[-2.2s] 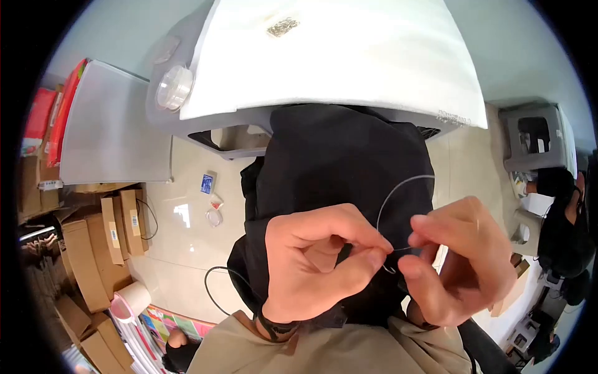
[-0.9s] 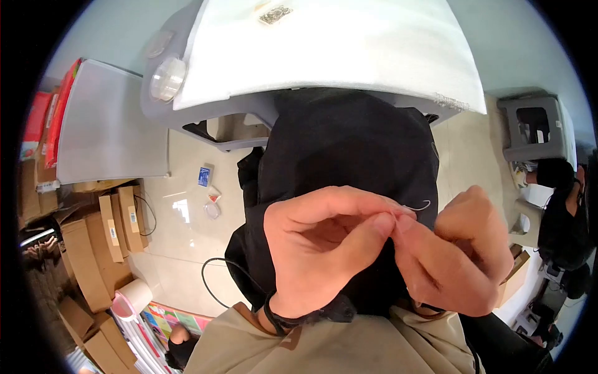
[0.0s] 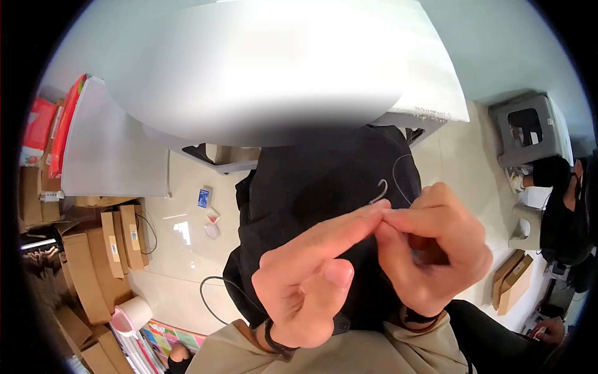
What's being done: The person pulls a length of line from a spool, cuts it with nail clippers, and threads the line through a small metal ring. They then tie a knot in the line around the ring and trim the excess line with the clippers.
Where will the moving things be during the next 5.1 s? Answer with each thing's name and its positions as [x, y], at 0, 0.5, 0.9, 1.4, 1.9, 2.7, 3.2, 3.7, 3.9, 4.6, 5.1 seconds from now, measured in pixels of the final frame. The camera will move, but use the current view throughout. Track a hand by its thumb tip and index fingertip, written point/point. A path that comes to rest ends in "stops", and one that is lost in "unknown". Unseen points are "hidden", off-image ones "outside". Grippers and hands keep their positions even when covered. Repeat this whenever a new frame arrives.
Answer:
small metal fishing hook: [382, 192] [369, 196] [374, 215] [347, 215] [372, 215] [369, 256] [373, 256] [381, 266] [381, 216] hidden hidden
thin clear fishing line: [395, 178] [352, 162] [357, 168] [358, 170] [380, 231] [363, 292] [361, 271] [362, 263] [365, 250] [343, 259] hidden
left hand: [339, 260]/[359, 208] [354, 234]/[352, 203] [348, 250]/[354, 228] [327, 245]/[307, 232] [339, 241]/[307, 229] [334, 282]/[297, 275] [329, 280]/[308, 278] [341, 287]/[302, 278] [341, 284]/[302, 280] [306, 284]/[279, 281] [253, 280]/[263, 252]
right hand: [380, 224]/[390, 213] [368, 217]/[371, 213] [371, 241]/[376, 234] [403, 234]/[401, 237] [510, 182]/[465, 246] [383, 353]/[380, 337] [339, 321]/[347, 304] [418, 270]/[385, 244] [415, 241]/[389, 213] [353, 259]/[365, 247] outside/[398, 365]

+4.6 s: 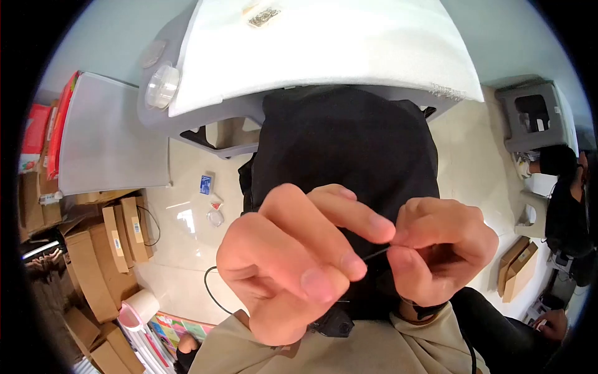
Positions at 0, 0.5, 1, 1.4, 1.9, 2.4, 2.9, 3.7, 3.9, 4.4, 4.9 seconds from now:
thin clear fishing line: [376, 253] hidden hidden hidden hidden [405, 283] [414, 284] [447, 320] [447, 319] [457, 301] [459, 307]
left hand: [336, 291]/[301, 290] [268, 293]/[278, 251] [278, 270]/[278, 254] [267, 278]/[268, 266] [267, 271]/[277, 261] [379, 371]/[373, 361] [433, 330]/[422, 364] [468, 338]/[440, 331] [460, 369]/[438, 361] outside outside
right hand: [382, 250]/[396, 236] outside/[434, 372] outside outside outside [433, 352]/[437, 318] [436, 326]/[456, 297] [450, 322]/[464, 283] [448, 324]/[464, 279] [439, 311]/[468, 261] [444, 305]/[467, 257]

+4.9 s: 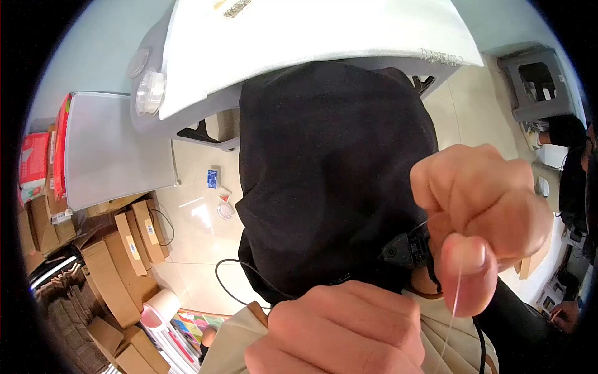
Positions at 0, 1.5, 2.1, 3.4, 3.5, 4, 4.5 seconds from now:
small metal fishing hook: hidden hidden [279, 337] [389, 335] [388, 341] hidden hidden
thin clear fishing line: [453, 309] [394, 260] [391, 260] [424, 247] [406, 309] [387, 224] [377, 206]
left hand: outside outside [228, 310]/[269, 304] outside/[387, 293] outside/[387, 296] [327, 302]/[357, 263] [330, 311]/[333, 197]
right hand: [435, 306]/[467, 245] [399, 199]/[439, 207] [535, 222]/[480, 212] outside/[519, 370] [424, 309]/[429, 270] [383, 272]/[389, 246] [391, 246]/[394, 233]

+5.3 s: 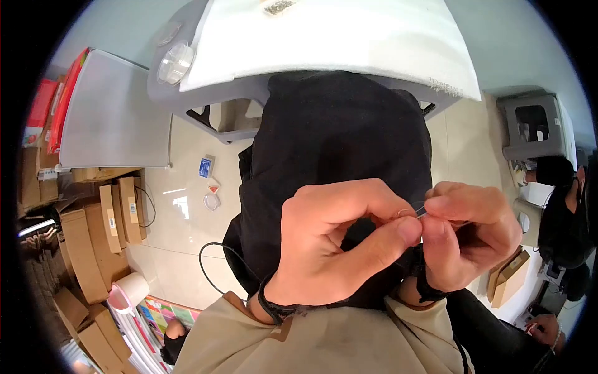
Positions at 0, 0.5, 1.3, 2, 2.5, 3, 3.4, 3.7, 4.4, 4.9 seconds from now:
small metal fishing hook: [408, 214] [401, 184] [409, 219] [394, 193] [400, 225] [400, 243] [403, 232] [409, 232] [399, 227] [382, 221]
thin clear fishing line: [422, 214] [423, 215] [425, 217] [411, 206] [401, 197] [389, 230] [379, 229] [401, 231] [384, 225] [371, 220]
left hand: [410, 224]/[407, 223] [406, 202]/[402, 187] [396, 222]/[399, 210] [373, 201]/[376, 179] [385, 225]/[382, 198] [362, 251]/[379, 210] [377, 258]/[382, 208] [375, 247]/[373, 200] [388, 242]/[372, 220] [367, 227]/[356, 213]
right hand: [419, 213]/[434, 197] [424, 196]/[424, 173] [418, 229]/[425, 197] [402, 203]/[408, 179] [405, 236]/[405, 210] [407, 244]/[420, 225] [416, 234]/[420, 217] [423, 230]/[423, 215] [413, 230]/[416, 221] [400, 233]/[405, 218]

